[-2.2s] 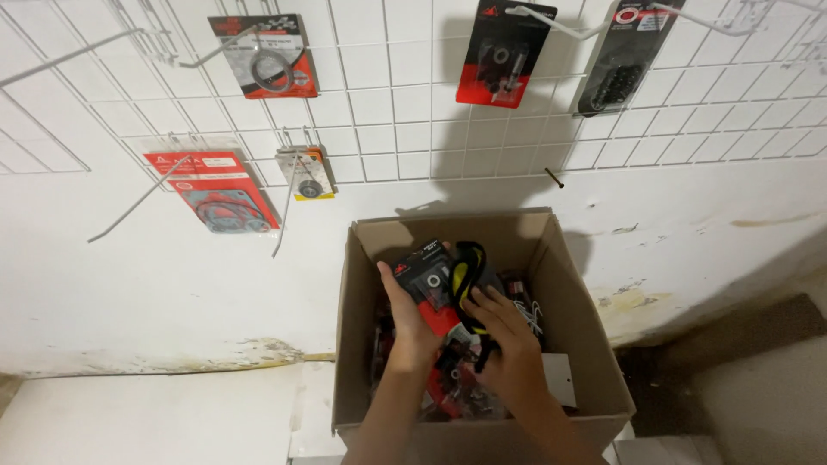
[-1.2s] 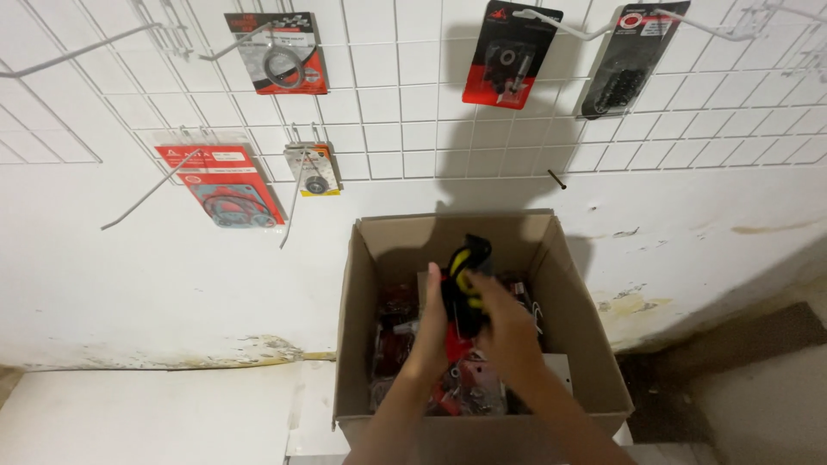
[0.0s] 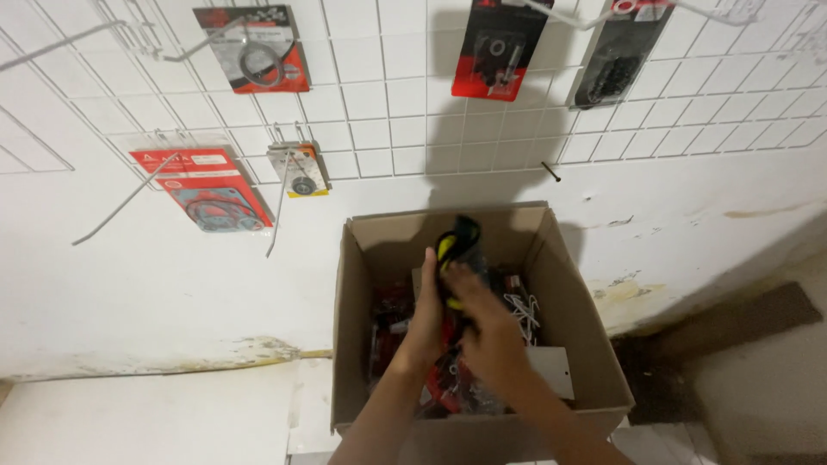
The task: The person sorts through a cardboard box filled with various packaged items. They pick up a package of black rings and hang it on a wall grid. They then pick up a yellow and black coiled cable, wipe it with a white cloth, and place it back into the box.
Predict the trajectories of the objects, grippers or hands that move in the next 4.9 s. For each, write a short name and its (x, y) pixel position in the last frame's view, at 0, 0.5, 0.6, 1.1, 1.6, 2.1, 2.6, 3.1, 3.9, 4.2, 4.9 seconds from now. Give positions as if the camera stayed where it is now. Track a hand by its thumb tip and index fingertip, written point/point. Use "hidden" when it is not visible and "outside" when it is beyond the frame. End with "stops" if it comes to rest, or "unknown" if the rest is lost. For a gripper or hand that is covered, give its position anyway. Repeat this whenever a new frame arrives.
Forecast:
black and red blister pack of parts: (450, 300) (454, 304) (454, 305) (430, 280) (420, 275) (424, 278) (433, 288) (432, 288) (446, 296) stops
dark gray and yellow cloth: (459, 265) (464, 263) (458, 267) (470, 281) (459, 295) (454, 321) (452, 286) (444, 295) (447, 272) (456, 267) (469, 259)
left hand: (424, 258)/(473, 264) (432, 259)/(476, 261) (434, 255)/(477, 255) (384, 239)/(449, 237) (362, 252)/(420, 228) (371, 253)/(430, 238) (405, 248)/(457, 255) (400, 245)/(456, 252) (420, 255)/(472, 256) (421, 256)/(466, 267) (415, 251)/(465, 257)
right hand: (476, 318)/(457, 266) (475, 307)/(457, 260) (476, 305)/(464, 260) (488, 329)/(469, 278) (471, 356)/(460, 310) (476, 359)/(461, 320) (474, 331)/(451, 292) (461, 349)/(436, 327) (463, 323)/(443, 278) (466, 318)/(450, 274) (479, 311)/(459, 270)

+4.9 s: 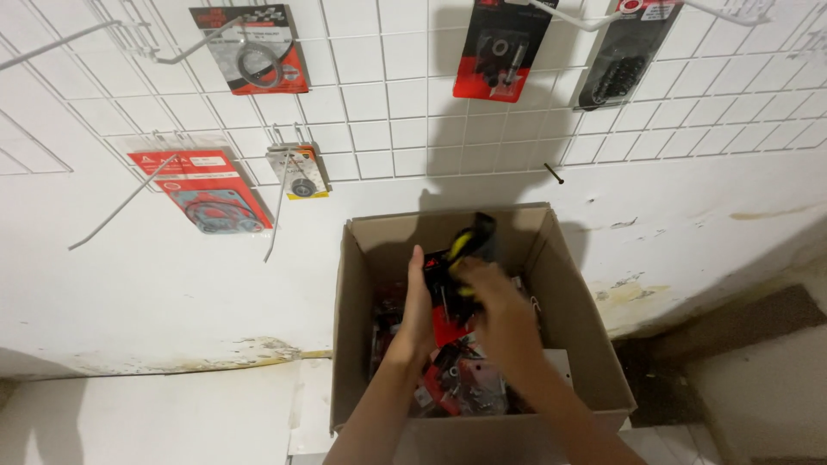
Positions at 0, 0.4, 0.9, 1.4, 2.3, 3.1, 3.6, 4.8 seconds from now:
black and red blister pack of parts: (448, 296) (437, 288) (454, 293) (440, 283) (466, 262) (450, 278) (454, 291) (442, 273)
dark gray and yellow cloth: (470, 258) (449, 280) (469, 251) (479, 272) (531, 288) (447, 281) (463, 260) (458, 304)
left hand: (416, 251)/(466, 256) (403, 244)/(462, 245) (416, 248)/(452, 258) (390, 246)/(449, 238) (406, 249)/(417, 238) (407, 252)/(467, 245) (423, 253)/(472, 255) (391, 252)/(467, 246)
right hand: (481, 312)/(461, 270) (478, 325)/(450, 276) (490, 296)/(467, 250) (497, 325)/(478, 276) (510, 288)/(529, 268) (447, 330)/(440, 304) (476, 313)/(454, 253) (464, 362)/(450, 341)

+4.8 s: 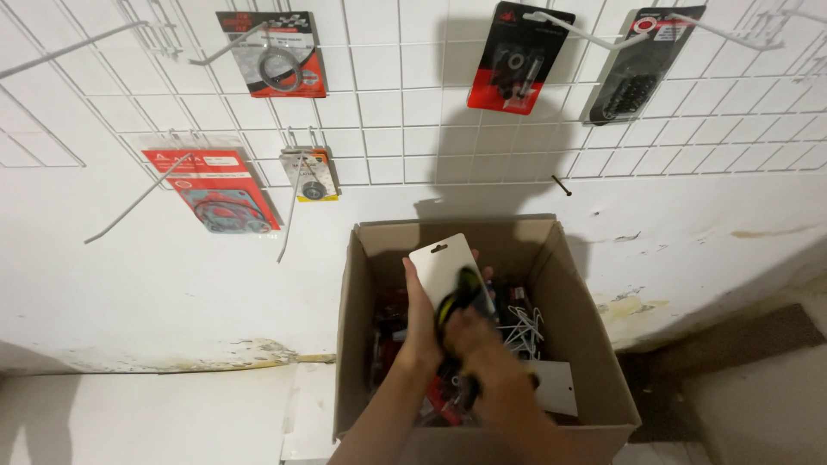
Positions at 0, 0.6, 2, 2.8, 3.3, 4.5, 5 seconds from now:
black and red blister pack of parts: (451, 282) (464, 293) (452, 287) (462, 283) (457, 284) (461, 296) (455, 288)
dark gray and yellow cloth: (465, 313) (464, 282) (476, 280) (459, 307) (457, 299) (481, 259) (482, 262)
left hand: (402, 258)/(477, 255) (426, 261)/(483, 268) (418, 254)/(473, 257) (424, 250)/(477, 253) (417, 251)/(473, 255) (432, 261)/(475, 260) (421, 255)/(462, 256)
right hand: (470, 371)/(457, 349) (469, 335)/(454, 283) (473, 341)/(459, 303) (461, 375)/(440, 309) (470, 363)/(446, 299) (475, 311)/(473, 243) (489, 319)/(475, 247)

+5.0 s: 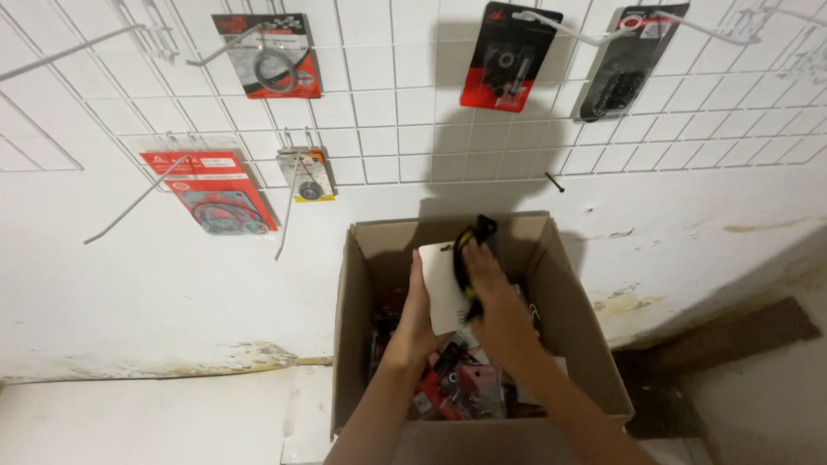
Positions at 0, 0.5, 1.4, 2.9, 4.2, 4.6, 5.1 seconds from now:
black and red blister pack of parts: (448, 287) (460, 296) (454, 291) (476, 292) (468, 288) (464, 283) (462, 280)
dark gray and yellow cloth: (474, 261) (456, 260) (474, 295) (475, 270) (483, 260) (480, 274) (476, 275)
left hand: (414, 254)/(455, 256) (426, 261)/(468, 261) (423, 254)/(471, 258) (446, 269)/(480, 268) (443, 261)/(485, 267) (439, 258)/(481, 260) (436, 257)/(480, 260)
right hand: (482, 317)/(466, 245) (464, 310)/(441, 245) (463, 345)/(473, 274) (473, 316)/(478, 262) (487, 313)/(476, 268) (467, 333)/(474, 281) (473, 318)/(471, 268)

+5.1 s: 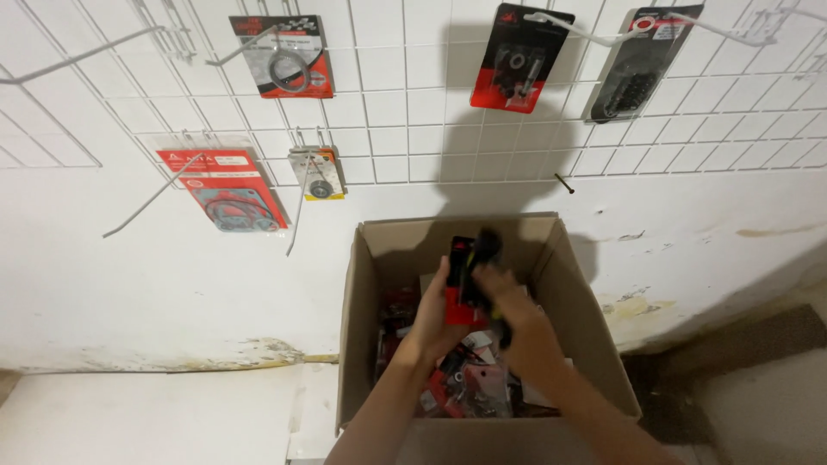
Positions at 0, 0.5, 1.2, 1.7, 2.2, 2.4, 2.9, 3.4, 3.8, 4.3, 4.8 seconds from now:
black and red blister pack of parts: (469, 282) (468, 284) (452, 267) (450, 267) (451, 267) (453, 273) (456, 278) (451, 276) (448, 281) (449, 279) (467, 287)
dark gray and yellow cloth: (483, 276) (469, 257) (492, 290) (488, 300) (464, 323) (521, 295) (462, 290) (449, 314) (449, 317) (478, 310) (482, 264)
left hand: (444, 258)/(487, 262) (442, 257)/(485, 266) (417, 249)/(466, 254) (411, 251)/(461, 242) (415, 253)/(475, 258) (416, 255)/(467, 251) (416, 256)/(476, 261) (403, 256)/(470, 269) (414, 255)/(467, 264) (419, 260)/(461, 254) (443, 264)/(483, 267)
right hand: (480, 319)/(478, 270) (474, 305)/(460, 253) (490, 339)/(488, 285) (468, 362)/(482, 292) (461, 358)/(465, 310) (502, 309)/(511, 283) (451, 344)/(455, 293) (462, 351)/(441, 306) (445, 364)/(444, 311) (473, 364)/(472, 312) (479, 294)/(479, 251)

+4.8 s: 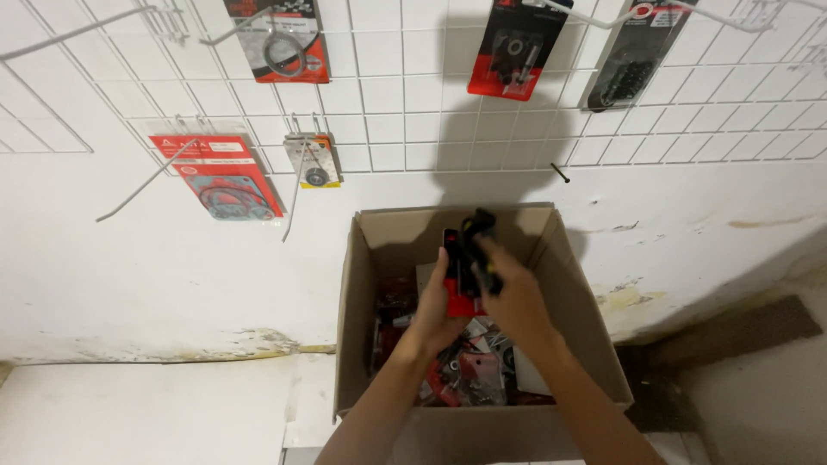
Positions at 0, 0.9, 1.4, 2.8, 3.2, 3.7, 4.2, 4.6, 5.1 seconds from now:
black and red blister pack of parts: (464, 274) (468, 279) (461, 271) (465, 267) (484, 275) (460, 277) (456, 279) (463, 283) (454, 275)
dark gray and yellow cloth: (479, 251) (482, 247) (470, 278) (499, 263) (536, 286) (472, 254) (465, 258) (483, 257) (473, 277)
left hand: (440, 251)/(480, 254) (448, 253)/(485, 254) (438, 247)/(476, 256) (436, 249)/(472, 249) (454, 253)/(445, 244) (435, 249)/(478, 260) (431, 250)/(478, 254) (436, 255)/(473, 260) (427, 248)/(466, 253)
right hand: (476, 280)/(476, 237) (482, 294)/(474, 241) (475, 327)/(471, 264) (488, 280)/(496, 245) (508, 281)/(513, 267) (466, 302)/(465, 240) (467, 313)/(458, 244) (476, 311)/(477, 242) (471, 327)/(471, 269)

